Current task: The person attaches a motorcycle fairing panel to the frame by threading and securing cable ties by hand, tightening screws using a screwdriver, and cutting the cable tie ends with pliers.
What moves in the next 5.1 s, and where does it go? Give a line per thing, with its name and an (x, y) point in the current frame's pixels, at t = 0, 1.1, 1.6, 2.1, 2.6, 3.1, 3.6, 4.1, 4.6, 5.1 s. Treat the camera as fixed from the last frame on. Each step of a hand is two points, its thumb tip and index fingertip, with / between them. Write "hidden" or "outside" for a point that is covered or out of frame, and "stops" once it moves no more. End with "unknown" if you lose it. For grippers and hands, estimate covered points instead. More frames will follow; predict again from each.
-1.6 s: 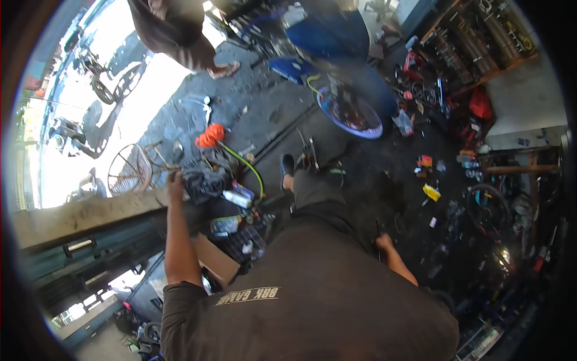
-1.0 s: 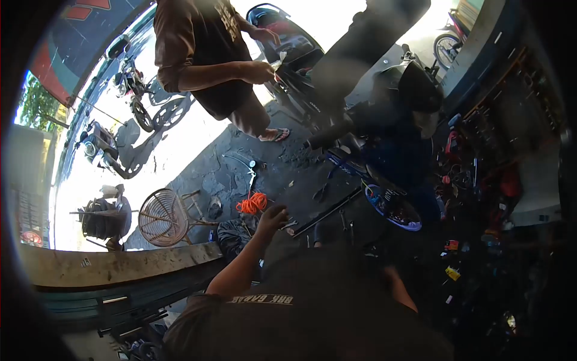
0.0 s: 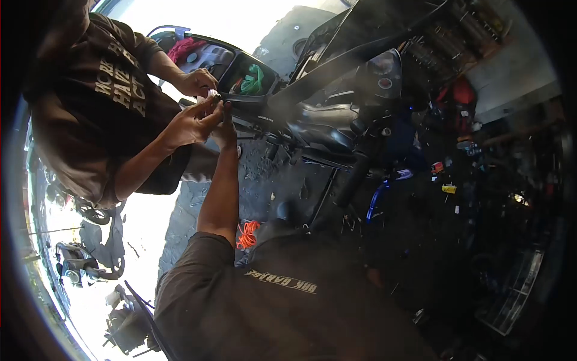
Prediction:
clear plastic bag of cable ties: (213, 96) (243, 161) (310, 173) (320, 172) (325, 187) (321, 187) (318, 188) (310, 174) (326, 184) (337, 164)
black cable tie: hidden hidden hidden hidden hidden (328, 189) (324, 195) (331, 190) (338, 184) (347, 177)
blue motorcycle side fairing panel: (342, 164) (342, 164) (342, 164) (342, 164) (342, 164) (342, 164) (342, 164) (342, 164) (342, 164) (357, 170)
left hand: (230, 108)/(214, 102) (270, 164)/(269, 164) (318, 184)/(318, 171) (324, 182)/(325, 180) (326, 192)/(325, 187) (317, 189)/(317, 185) (312, 187)/(316, 183) (314, 181)/(315, 172) (327, 187)/(332, 184) (332, 164)/(340, 156)
right hand: (365, 264)/(367, 263) (358, 255)/(359, 255) (354, 233)/(356, 233) (374, 174)/(379, 170) (330, 189)/(330, 185) (331, 190)/(332, 188) (328, 200)/(326, 194) (337, 198)/(338, 195) (335, 191)/(337, 188) (346, 179)/(348, 178)

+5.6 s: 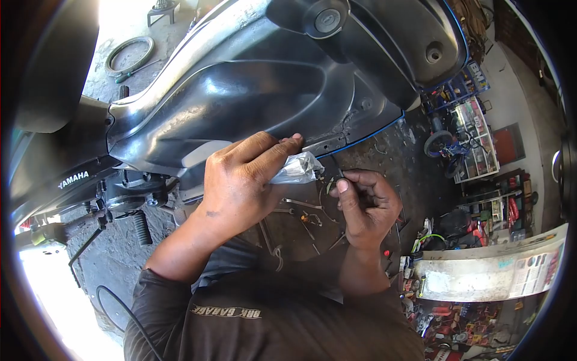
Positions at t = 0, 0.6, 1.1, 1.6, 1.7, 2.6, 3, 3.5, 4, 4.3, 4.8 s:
clear plastic bag of cable ties: (299, 168) (297, 214) (306, 209) (307, 205) (308, 205) (303, 202) (291, 206) (250, 190) (253, 209) (238, 231) (238, 231)
black cable tie: (339, 169) (332, 158) (333, 160) hidden hidden hidden (343, 187) (336, 205) (330, 187) (327, 175) (320, 155)
blue motorcycle side fairing panel: (335, 150) (321, 158) (321, 162) (328, 159) (331, 158) (327, 159) (323, 153) (274, 167) (274, 167) (274, 167) (304, 147)
left hand: (277, 176)/(299, 137) (282, 194)/(302, 162) (293, 194)/(301, 168) (283, 203)/(298, 167) (282, 204)/(297, 166) (279, 206)/(294, 166) (276, 210)/(292, 174) (296, 196)/(274, 184) (190, 239)/(176, 229) (223, 250)/(206, 234) (301, 209)/(303, 185)
right hand: (342, 180)/(347, 174) (336, 164)/(336, 163) (342, 166)/(345, 169) (347, 149)/(333, 137) (345, 150)/(335, 138) (336, 159)/(314, 148) (376, 184)/(388, 168) (336, 204)/(354, 177) (257, 220)/(258, 207) (243, 207)/(242, 193) (324, 175)/(363, 149)

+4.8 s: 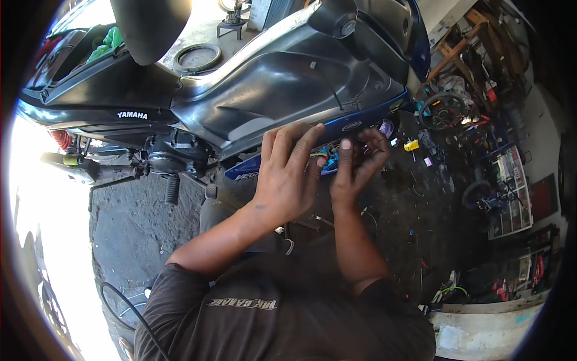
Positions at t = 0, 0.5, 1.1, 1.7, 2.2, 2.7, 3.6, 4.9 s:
black cable tie: (326, 87) (326, 87) (326, 87) (325, 79) (336, 78) (342, 87) (328, 65) (334, 84)
blue motorcycle side fairing panel: (332, 128) (338, 134) (346, 131) (336, 139) (342, 138) (345, 140) (347, 144) (338, 142)
left hand: (316, 158)/(318, 126) (309, 137)/(309, 125) (335, 137)/(331, 125) (322, 131)/(342, 124) (324, 159)/(339, 119) (322, 156)/(338, 122) (318, 160)/(338, 118) (316, 164)/(332, 105)
right hand: (342, 140)/(378, 126) (323, 134)/(385, 108) (358, 128)/(365, 117) (334, 106)/(329, 84) (332, 102)/(337, 94) (334, 95)/(333, 86) (326, 88)/(319, 78) (337, 92)/(339, 83)

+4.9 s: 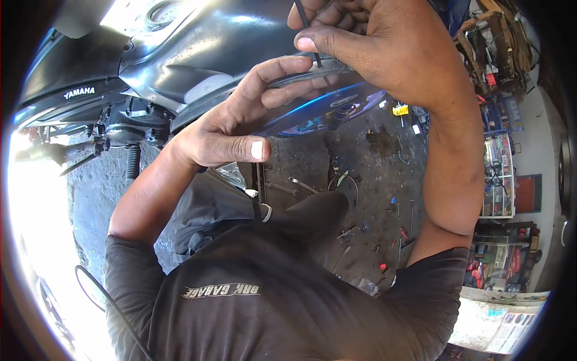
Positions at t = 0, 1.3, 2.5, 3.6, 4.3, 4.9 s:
black cable tie: (305, 23) (357, 82) (311, 32) (303, 32) (309, 26) (339, 106)
blue motorcycle side fairing panel: (316, 108) (318, 106) (305, 101) (327, 91) (287, 109) (287, 109)
left hand: (269, 155)/(306, 58) (286, 171)/(292, 53) (290, 124)/(312, 64) (282, 111)/(280, 56) (316, 31)/(320, 17) (319, 78)/(331, 54)
right hand: (309, 36)/(316, 22) (334, 52)/(338, 54) (369, 87)/(357, 62) (353, 125)/(353, 105) (328, 116)/(322, 92) (337, 125)/(337, 118)

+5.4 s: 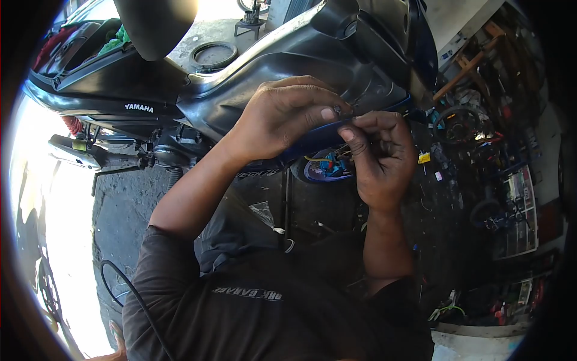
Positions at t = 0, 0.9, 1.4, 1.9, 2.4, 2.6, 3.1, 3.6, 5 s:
clear plastic bag of cable ties: (262, 214) (262, 214) (262, 214) (262, 214) (262, 215) (255, 213) (302, 211) (285, 207) (268, 209)
left hand: (334, 116)/(339, 107) (340, 114)/(333, 114) (345, 126)/(344, 114) (344, 135)/(336, 120) (217, 108)/(212, 91) (278, 204)/(271, 196) (271, 201)/(264, 190) (277, 204)/(278, 195) (265, 208)/(262, 201)
right hand: (346, 131)/(360, 122) (347, 122)/(353, 114) (353, 124)/(361, 126) (346, 137)/(363, 138) (269, 213)/(267, 203) (262, 219)/(263, 211) (283, 220)/(287, 210) (270, 202)/(270, 189) (301, 187)/(306, 182)

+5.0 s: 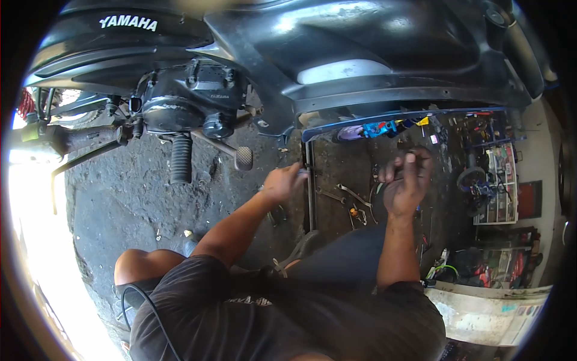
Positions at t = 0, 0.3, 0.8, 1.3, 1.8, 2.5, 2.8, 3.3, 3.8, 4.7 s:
clear plastic bag of cable ties: (298, 176) (261, 187) stops
black cable tie: hidden (367, 187) (385, 140) (344, 70) (347, 90) (348, 94) (346, 106) (314, 107) (318, 79) (315, 87)
blue motorcycle side fairing panel: (388, 119) (388, 119) (378, 116) (316, 120) (325, 120) (325, 126) (323, 132) (327, 140) stops
left hand: (307, 178)/(299, 168) (348, 203)/(345, 176) (352, 154)/(367, 130) (291, 116)/(273, 101) (309, 114)/(307, 103) (320, 144)/(300, 128) (313, 147)/(307, 127) (311, 115)/(330, 116) (318, 114)/(329, 117) (318, 130)/(328, 127)
right hand: (411, 159)/(414, 152) (376, 174)/(383, 161) (408, 152)/(390, 121) (328, 91)/(324, 81) (308, 102)/(299, 98) (317, 95)/(298, 90) (316, 100)/(298, 95) (308, 104)/(297, 97) (313, 103)/(309, 94) (353, 156)/(336, 136)

